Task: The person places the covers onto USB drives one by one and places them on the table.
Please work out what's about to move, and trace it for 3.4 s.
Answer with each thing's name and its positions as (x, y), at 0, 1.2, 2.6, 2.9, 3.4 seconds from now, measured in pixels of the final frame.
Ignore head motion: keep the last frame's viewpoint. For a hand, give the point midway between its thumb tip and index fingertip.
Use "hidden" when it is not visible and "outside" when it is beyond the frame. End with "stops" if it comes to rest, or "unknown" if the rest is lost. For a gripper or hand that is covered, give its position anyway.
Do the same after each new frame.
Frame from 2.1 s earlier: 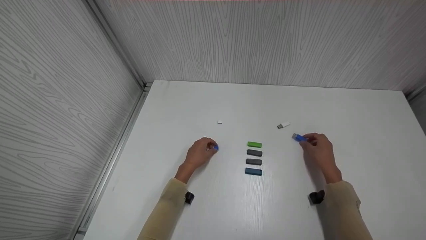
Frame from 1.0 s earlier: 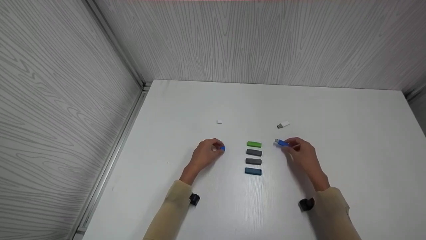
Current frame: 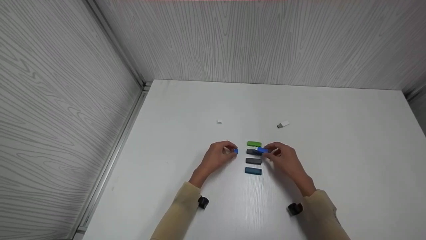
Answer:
blue USB drive: (262, 150) (253, 153) (254, 153) (255, 152) (256, 139)
blue USB cap: (236, 151) (244, 153) (248, 152) (248, 151) (250, 138)
left hand: (233, 148) (242, 149) (245, 149) (246, 147) (248, 135)
right hand: (262, 148) (252, 152) (253, 152) (254, 150) (259, 136)

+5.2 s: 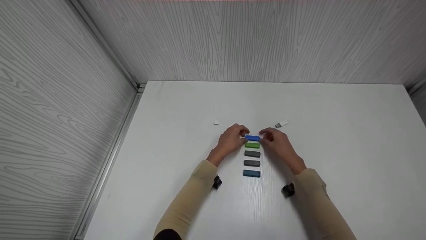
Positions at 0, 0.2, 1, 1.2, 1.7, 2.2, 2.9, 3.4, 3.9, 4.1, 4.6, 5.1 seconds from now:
left hand: (245, 132) (243, 132) (215, 122) (212, 121) (210, 119) (211, 118) (214, 118) (214, 119) (215, 121) (214, 121) (214, 121) (220, 122)
right hand: (258, 133) (260, 132) (280, 129) (283, 127) (287, 123) (286, 120) (282, 120) (282, 121) stops

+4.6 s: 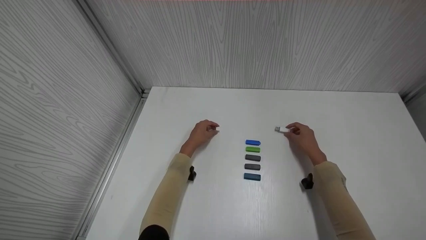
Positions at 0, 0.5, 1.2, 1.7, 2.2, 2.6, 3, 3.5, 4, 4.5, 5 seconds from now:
white USB drive: (282, 129) (279, 131) (271, 133) (265, 134) (262, 134) (260, 134) (259, 133) stops
white USB cap: (218, 129) (224, 129) (232, 132) (239, 132) (244, 132) (248, 132) stops
left hand: (216, 126) (222, 127) (230, 128) (237, 130) (241, 129) (246, 130) stops
right hand: (284, 128) (281, 128) (273, 130) (268, 131) (264, 132) (263, 131) (261, 131) (259, 131) stops

